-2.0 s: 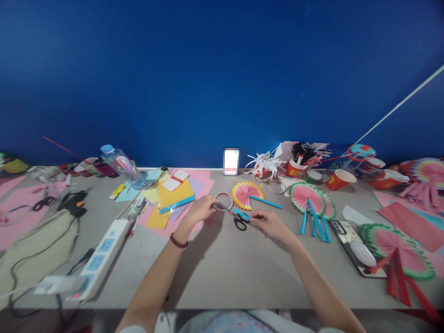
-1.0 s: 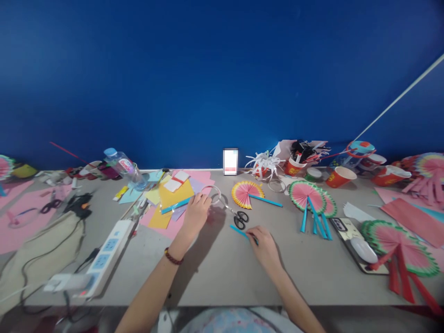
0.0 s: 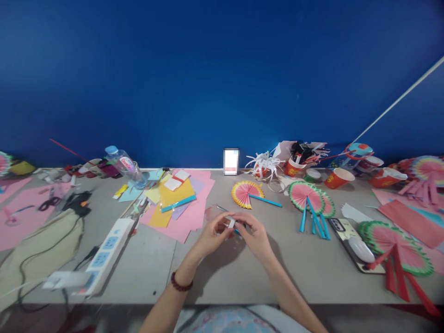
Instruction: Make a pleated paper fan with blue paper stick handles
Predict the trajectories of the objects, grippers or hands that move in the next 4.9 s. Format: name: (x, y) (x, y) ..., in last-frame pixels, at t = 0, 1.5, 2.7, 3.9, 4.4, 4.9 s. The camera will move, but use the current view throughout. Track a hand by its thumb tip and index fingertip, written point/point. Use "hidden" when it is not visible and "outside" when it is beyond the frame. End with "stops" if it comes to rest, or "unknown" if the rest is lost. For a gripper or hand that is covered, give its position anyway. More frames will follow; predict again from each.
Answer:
white tape roll: (230, 223) (219, 219) (224, 225) (222, 216) (209, 196) (211, 195)
black-handled scissors: hidden (260, 219) (250, 224) (259, 217) (258, 219) (256, 219)
small white tape piece: hidden hidden hidden (225, 223) (224, 193) (220, 197)
left hand: (233, 228)/(233, 214) (221, 222)/(222, 210) (228, 230)/(228, 216) (227, 229)/(223, 207) (211, 206)/(223, 192) (218, 202)/(222, 197)
right hand: (238, 223)/(234, 219) (262, 223)/(259, 220) (254, 229)/(249, 230) (258, 221)/(254, 219) (255, 221)/(252, 219) (254, 221)/(252, 219)

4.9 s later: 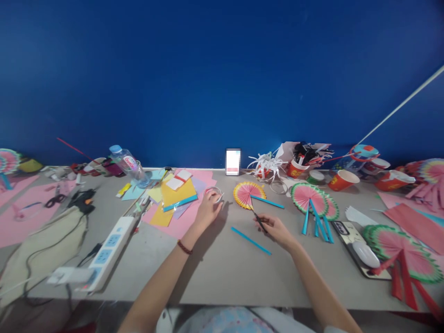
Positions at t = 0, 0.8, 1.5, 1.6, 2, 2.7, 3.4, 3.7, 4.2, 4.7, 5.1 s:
black-handled scissors: (258, 220) (244, 212) (242, 214) (241, 214) (242, 214) (233, 226) stops
small white tape piece: (221, 197) (234, 212) (235, 215) (233, 215) (231, 217) (217, 203) (220, 205) stops
left hand: (220, 202)/(224, 197) (237, 216)/(234, 206) (233, 215)/(231, 213) (235, 217)/(231, 214) (235, 216)/(230, 215) (218, 205)/(211, 198) (219, 208)/(214, 198) stops
right hand: (255, 222)/(253, 220) (236, 215)/(239, 213) (237, 218)/(241, 215) (237, 218)/(240, 215) (237, 216)/(240, 213) (226, 230)/(233, 229) stops

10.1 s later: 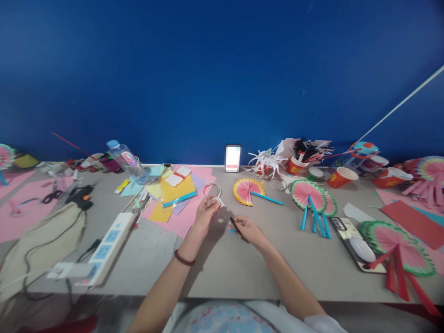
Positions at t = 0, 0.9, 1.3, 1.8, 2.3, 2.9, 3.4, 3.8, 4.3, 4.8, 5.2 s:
black-handled scissors: (232, 221) (236, 214) (238, 216) (237, 209) stops
blue paper stick: (234, 231) (234, 231) (234, 231) (234, 231) (234, 231) (242, 237) (237, 228) stops
small white tape piece: (220, 202) (219, 203) (214, 202) (216, 202) (217, 202) (217, 204) (218, 204) (226, 209) (230, 209) stops
left hand: (220, 203)/(215, 198) (221, 204)/(216, 197) (214, 200)/(209, 194) (216, 201)/(211, 196) (215, 200)/(213, 197) (216, 201)/(215, 198) (217, 201)/(215, 199) (226, 209)/(225, 206) (232, 212)/(225, 207) stops
right hand: (226, 224)/(236, 228) (230, 215)/(235, 223) (241, 220)/(243, 222) (242, 215)/(242, 211) (241, 223)/(239, 221) (239, 238)/(237, 239) (235, 225)/(237, 225) (233, 212)/(235, 211) (235, 213)/(233, 213) stops

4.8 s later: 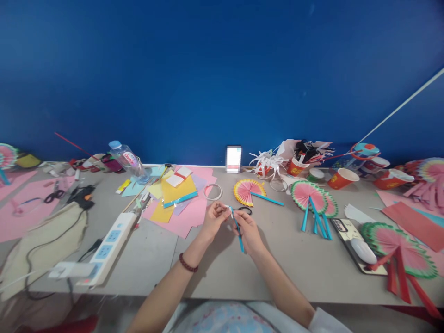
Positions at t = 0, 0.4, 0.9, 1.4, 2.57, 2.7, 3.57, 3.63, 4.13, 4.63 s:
blue paper stick: (239, 230) (239, 229) (239, 229) (239, 231) (239, 232) (239, 234) (237, 229) (236, 229) (240, 231) (210, 218)
small white tape piece: (231, 211) (231, 211) (231, 212) (230, 211) (233, 216) (232, 216) (227, 212) (227, 212) (227, 209) (204, 198)
left hand: (232, 211)/(224, 210) (232, 211)/(225, 209) (232, 211)/(226, 210) (232, 212)/(225, 210) (232, 212)/(230, 218) (232, 213)/(229, 219) (222, 204)/(228, 210) (223, 204)/(229, 209) (232, 212)/(228, 218) (208, 197)/(208, 203)

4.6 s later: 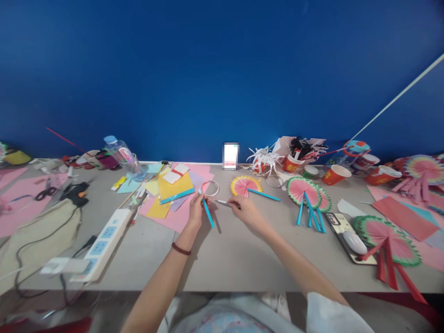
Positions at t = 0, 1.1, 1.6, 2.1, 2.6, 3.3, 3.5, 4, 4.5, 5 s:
black-handled scissors: (234, 204) (229, 205) (236, 217) stops
blue paper stick: (207, 210) (214, 217) (215, 217) (221, 203) (229, 211) (222, 205) (222, 205) (222, 205) (221, 203) (225, 206)
small white tape piece: (201, 193) (213, 198) (216, 198) (217, 199) (218, 201) (218, 201) (218, 201) (218, 201) (215, 199) (213, 197)
left hand: (205, 193)/(205, 199) (217, 199)/(217, 204) (220, 200)/(221, 203) (215, 195)/(219, 199) (216, 196)/(220, 199) (216, 196)/(221, 199) (217, 196)/(220, 200) (218, 197)/(221, 200) (220, 202)/(220, 200) (219, 200)/(214, 192)
right hand: (232, 205)/(226, 205) (227, 202)/(225, 204) (229, 197)/(227, 198) (222, 200)/(224, 204) stops

